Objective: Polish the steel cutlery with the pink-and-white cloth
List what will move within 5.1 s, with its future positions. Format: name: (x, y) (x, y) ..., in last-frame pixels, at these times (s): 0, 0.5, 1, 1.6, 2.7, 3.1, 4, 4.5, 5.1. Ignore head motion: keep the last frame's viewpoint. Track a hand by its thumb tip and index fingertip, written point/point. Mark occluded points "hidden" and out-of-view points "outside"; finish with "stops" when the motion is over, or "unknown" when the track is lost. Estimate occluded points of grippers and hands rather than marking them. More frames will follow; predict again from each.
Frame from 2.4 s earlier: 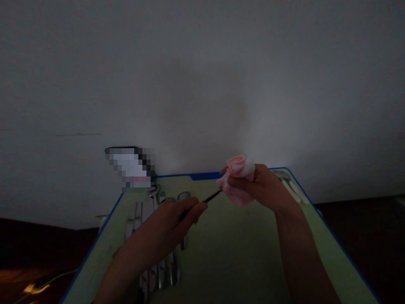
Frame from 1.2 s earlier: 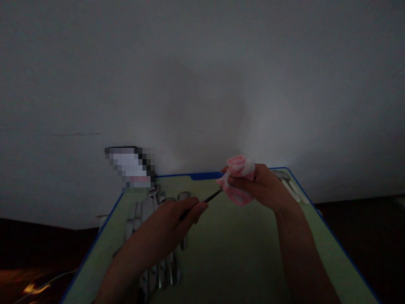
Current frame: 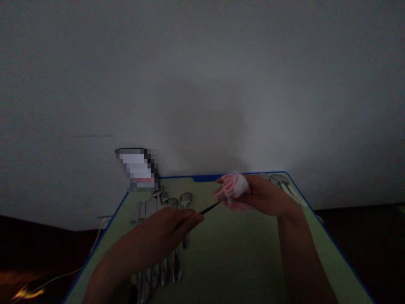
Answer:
pink-and-white cloth: (233, 189) (232, 198) (237, 179) (231, 205) (234, 192) stops
steel spoon: (210, 208) (203, 214) (219, 196) (218, 212) (226, 211) (228, 212) stops
left hand: (201, 219)/(193, 237) (190, 225)/(178, 242) (209, 212)/(196, 234) (218, 218)/(208, 235) (224, 225)/(226, 217) (228, 228)/(231, 221) stops
right hand: (231, 200)/(218, 184) (226, 208)/(216, 195) (234, 167)/(222, 165) (233, 202)/(229, 196) (239, 185)/(234, 186) (237, 186)/(235, 185) (236, 195)/(240, 192) (240, 191)/(240, 187) (236, 189)/(234, 187)

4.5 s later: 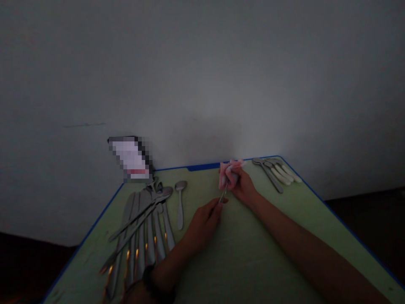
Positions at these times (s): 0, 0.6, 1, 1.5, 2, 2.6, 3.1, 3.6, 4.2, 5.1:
steel spoon: (224, 193) (223, 191) (222, 191) (227, 194) (223, 193) (228, 197) (225, 181) (226, 185) (225, 191) (221, 196)
left hand: (222, 204)/(227, 201) (222, 203)/(226, 201) (221, 202)/(226, 199) (226, 208)/(229, 200) (222, 204)/(225, 199) (227, 216)/(234, 209) (224, 204)/(225, 214) (225, 206)/(223, 220) (223, 216)/(218, 230) (223, 206)/(226, 204)
right hand: (232, 169)/(232, 166) (228, 167)/(226, 167) (230, 168)/(226, 171) (233, 166)/(233, 167) (226, 174)/(225, 167) (238, 162)/(232, 165) (228, 168)/(221, 173) unknown

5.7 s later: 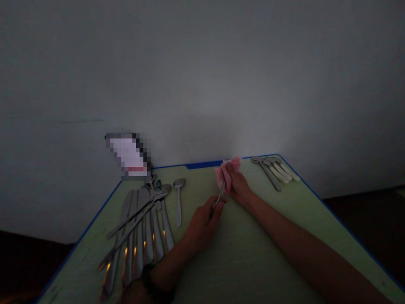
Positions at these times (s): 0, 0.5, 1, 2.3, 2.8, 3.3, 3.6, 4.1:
left hand: (223, 203)/(227, 201) (226, 208)/(231, 213) (224, 204)/(225, 216) (224, 204)/(219, 224) (226, 207)/(220, 227) (229, 212)/(222, 229) (228, 211)/(223, 229) (227, 211)/(227, 222)

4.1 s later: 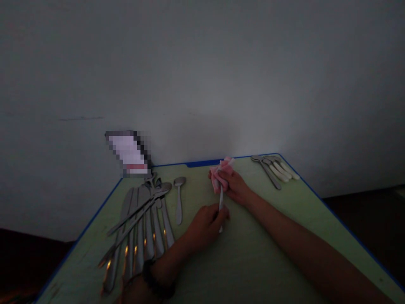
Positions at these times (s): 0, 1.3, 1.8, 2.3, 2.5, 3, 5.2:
steel spoon: (221, 197) (218, 189) (218, 189) (219, 189) (219, 190) (222, 189) (220, 179)
left hand: (227, 209)/(227, 220) (220, 201)/(220, 185) (221, 203)/(220, 185) (221, 202)/(220, 185) (222, 202)/(220, 185) (221, 200)/(221, 210) (221, 201)/(218, 214)
right hand: (218, 173)/(215, 171) (223, 166)/(216, 171) (221, 168)/(216, 171) (223, 167)/(216, 171) (228, 163)/(215, 171) (230, 161)/(220, 166) (221, 167)/(213, 173)

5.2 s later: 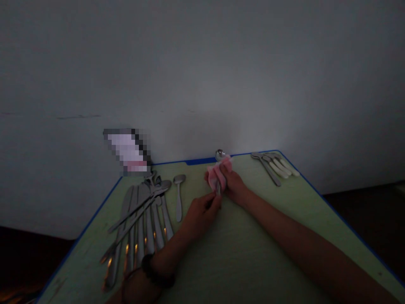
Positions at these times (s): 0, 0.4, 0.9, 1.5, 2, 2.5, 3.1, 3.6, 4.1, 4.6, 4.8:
steel spoon: (219, 177) (221, 180) (218, 188) stops
left hand: (220, 198)/(218, 211) (222, 201)/(225, 206) (221, 200)/(215, 219) (219, 197)/(222, 189) (220, 199)/(219, 183) stops
right hand: (221, 165)/(213, 170) (222, 163)/(216, 165) (222, 164)/(219, 165) (224, 163)/(219, 167) (223, 163)/(218, 167) (223, 162)/(218, 167) (222, 165)/(218, 166) (222, 164)/(220, 170) stops

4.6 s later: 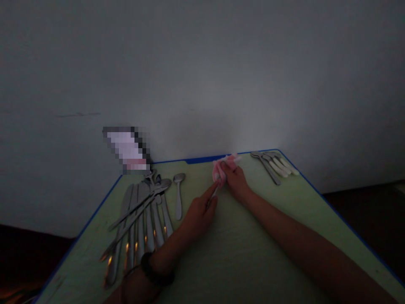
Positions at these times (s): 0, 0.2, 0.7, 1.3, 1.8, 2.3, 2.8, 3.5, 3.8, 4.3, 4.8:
pink-and-white cloth: (223, 168) (225, 168) (221, 171) (232, 161) (220, 171) (231, 165) stops
steel spoon: (217, 187) (218, 186) (216, 186) (223, 181) (218, 175) (222, 184) stops
left hand: (217, 197)/(219, 182) (218, 199)/(219, 183) (217, 197)/(218, 182) (219, 196)/(225, 199) (218, 193)/(221, 198) (219, 195)/(223, 203) (219, 195)/(224, 201) (220, 195)/(225, 202) stops
right hand: (223, 164)/(220, 168) (224, 163)/(222, 167) (221, 166)/(216, 171) (231, 158)/(228, 158) (222, 165)/(216, 170) (228, 164)/(229, 158) (230, 160)/(225, 159) (227, 165)/(226, 160) (230, 169)/(228, 158) (228, 167)/(228, 157) (228, 160)/(225, 162)

